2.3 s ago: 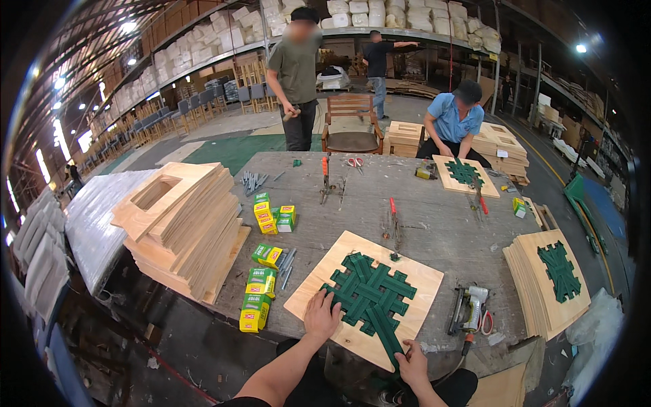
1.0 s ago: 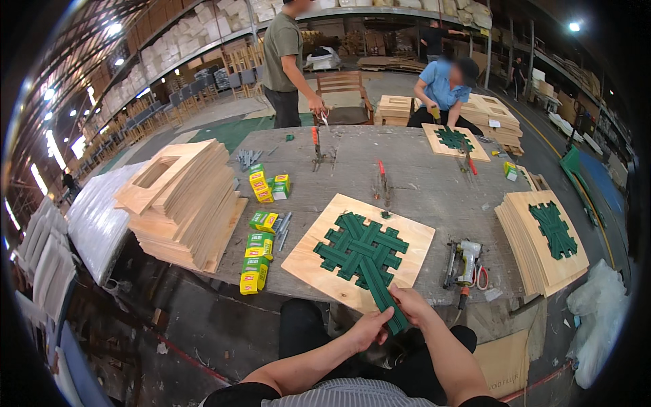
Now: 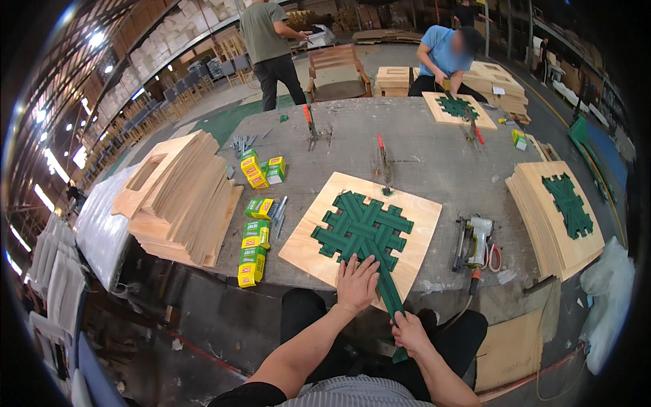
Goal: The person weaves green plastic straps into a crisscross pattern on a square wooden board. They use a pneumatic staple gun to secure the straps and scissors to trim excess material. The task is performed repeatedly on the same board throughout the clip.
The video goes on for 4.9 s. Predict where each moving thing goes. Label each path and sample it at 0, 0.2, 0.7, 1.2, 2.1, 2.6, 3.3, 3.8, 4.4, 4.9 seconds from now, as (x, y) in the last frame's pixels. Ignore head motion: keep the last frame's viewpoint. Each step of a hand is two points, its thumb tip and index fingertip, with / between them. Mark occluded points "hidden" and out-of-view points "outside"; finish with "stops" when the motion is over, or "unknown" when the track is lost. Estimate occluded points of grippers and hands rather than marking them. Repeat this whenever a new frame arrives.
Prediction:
long green webbing strap: (395, 307) (391, 308) (394, 308) (394, 314) (393, 326) (393, 323) (393, 315) (393, 314) (397, 315) (401, 313)
pneumatic staple gun: (475, 243) (475, 243) (475, 243) (475, 243) (475, 243) (475, 243) (475, 243) (475, 243) (475, 245) (426, 281)
left hand: (378, 276)/(378, 263) (377, 276)/(377, 264) (395, 310)/(402, 294) (382, 317)/(405, 306) (379, 313)/(413, 304) (389, 312)/(413, 303) (384, 329)/(384, 318) (401, 319)/(409, 310) (402, 319)/(407, 310) (406, 314)/(408, 302)
right hand: (396, 313)/(391, 325) (394, 317)/(389, 329) (393, 315)/(387, 322) (391, 316)/(386, 326) (395, 332)/(392, 344) (393, 330)/(393, 338) (391, 319)/(391, 327) (393, 326)/(393, 326) (475, 246)/(488, 243) (423, 276)/(428, 270)

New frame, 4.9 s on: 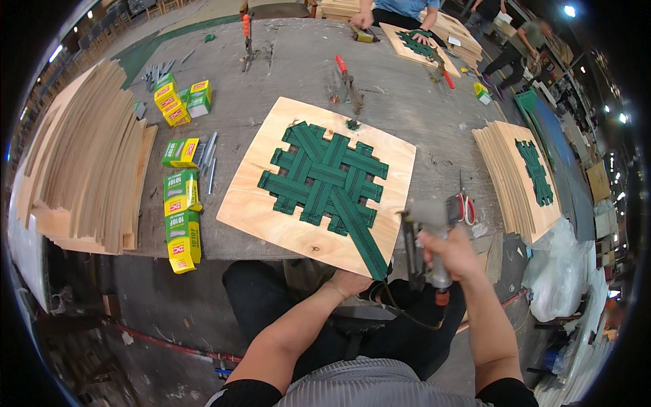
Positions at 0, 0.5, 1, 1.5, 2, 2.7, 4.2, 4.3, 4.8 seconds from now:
long green webbing strap: (377, 270) (380, 270) (377, 264) (376, 271) (332, 245) (334, 250) (341, 223) stops
pneumatic staple gun: (427, 244) (394, 249) (388, 254) (405, 251) (401, 249) (390, 249) (442, 202) stops
left hand: (383, 271)/(383, 257) (386, 268)/(383, 257) (386, 274)/(387, 258) (387, 280)/(384, 285) (342, 184)/(350, 195) (347, 188)/(355, 198) (350, 234)/(339, 241) (350, 234)/(339, 241) (351, 226)/(336, 235)
right hand: (420, 236)/(422, 228) (379, 252)/(383, 248) (372, 263)/(376, 253) (389, 246)/(394, 235) (384, 245)/(388, 238) (374, 246)/(379, 236) (442, 200)/(447, 201) (454, 202)/(461, 201) (464, 201)/(471, 195)

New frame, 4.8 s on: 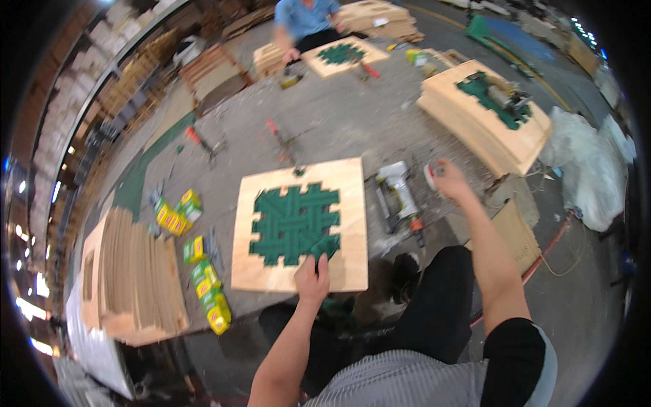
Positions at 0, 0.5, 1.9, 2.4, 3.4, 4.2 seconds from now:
long green webbing strap: (317, 256) (304, 274) (302, 318) (315, 313) (294, 270) (300, 286)
pneumatic staple gun: (397, 195) (397, 195) (397, 195) (391, 196) (409, 164) (409, 164)
red and white scissors: (432, 175) (366, 240) (411, 181) (437, 172) stops
red-handled toggle clamp: (284, 143) (284, 143) (284, 143) (284, 143) (292, 150) (258, 136)
left hand: (324, 256)/(318, 267) (292, 233)/(303, 243) (303, 319)/(307, 311) (300, 297)/(319, 294) (288, 239)/(283, 219) (282, 245)/(280, 232)
right hand: (428, 177)/(437, 164) (377, 252)/(367, 230) (409, 188)/(412, 171) (396, 193)/(404, 180) (260, 130)/(268, 130) (347, 168)/(349, 149)

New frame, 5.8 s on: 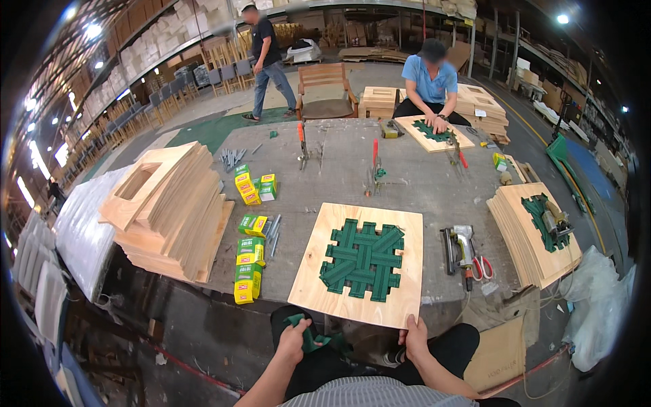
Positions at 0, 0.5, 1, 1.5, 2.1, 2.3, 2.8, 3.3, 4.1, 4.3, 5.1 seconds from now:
long green webbing strap: (309, 338) (332, 323) (331, 299) (334, 294) (335, 293) (332, 296) (370, 283) (385, 298) (400, 287) stops
left hand: (302, 317)/(304, 315) (323, 299)/(327, 295) (343, 260)/(341, 246) (343, 270)/(347, 251) (348, 268)/(352, 250) (342, 266)/(343, 248) (378, 285)/(387, 276) (364, 255)/(364, 250) (370, 257)/(364, 253) (367, 253)/(363, 252) (354, 242)/(355, 243)
right hand: (411, 313)/(405, 319) (412, 304)/(405, 308) (438, 243)/(438, 239) (362, 131)/(370, 126) (395, 140)/(398, 140) (423, 197)/(417, 196) (372, 320)/(374, 300) (396, 327)/(397, 319) (361, 272)/(366, 260) (360, 271)/(363, 263) (370, 239)/(369, 253)

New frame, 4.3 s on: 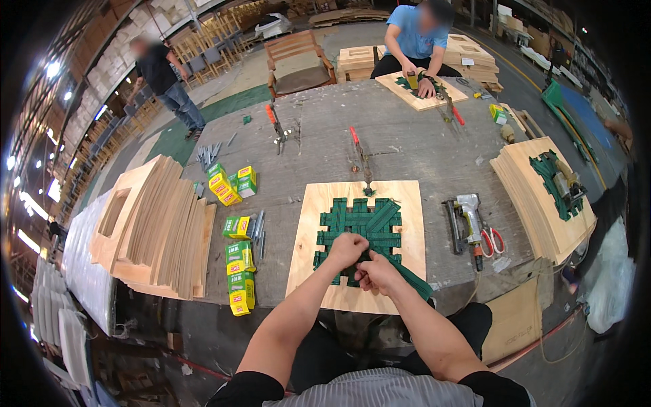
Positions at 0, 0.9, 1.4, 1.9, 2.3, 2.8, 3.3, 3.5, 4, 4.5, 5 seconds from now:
long green webbing strap: (405, 276) (409, 272) (403, 270) (405, 273) (405, 271) (399, 269) (388, 264) (398, 270) (389, 264) stops
left hand: (364, 242)/(361, 239) (348, 231)/(350, 230) (346, 230)/(348, 230) (348, 231)/(347, 231) (349, 228)/(350, 231) (348, 228)/(349, 230) (351, 231)/(352, 233) (347, 231)/(348, 233) (342, 232)/(344, 235) (350, 233)/(347, 236) (351, 233)/(349, 233)
right hand: (358, 265)/(362, 253) (365, 226)/(366, 243) (364, 225)/(354, 241) (369, 225)/(354, 242) (369, 225)/(352, 241) (371, 224)/(351, 232) (403, 258)/(403, 252) (426, 287)/(432, 278) (400, 266)/(409, 264) (402, 267)/(407, 264) (399, 264)/(403, 263)

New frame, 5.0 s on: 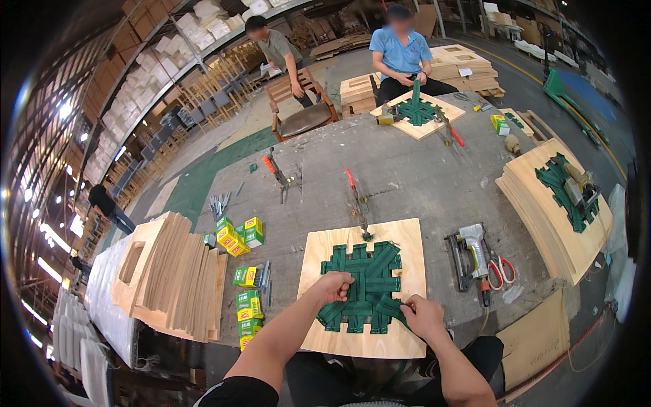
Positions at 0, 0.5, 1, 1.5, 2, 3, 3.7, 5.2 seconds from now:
long green webbing strap: (392, 307) (394, 312) (415, 319) (408, 318) (410, 318) (397, 317) (403, 322) (391, 306)
left hand: (355, 278)/(353, 278) (360, 280)/(352, 282) (359, 281)/(354, 284) (351, 278)/(355, 275) (351, 275)/(353, 276) (329, 244)/(326, 249) (340, 251)/(339, 255) (331, 261)/(329, 262)
right hand: (403, 307)/(408, 305) (406, 301)/(409, 304) (362, 304)/(370, 296) (360, 290)/(359, 292) (359, 286)/(350, 290) (427, 345)/(434, 346) (435, 357)/(443, 360) (335, 254)/(336, 252)

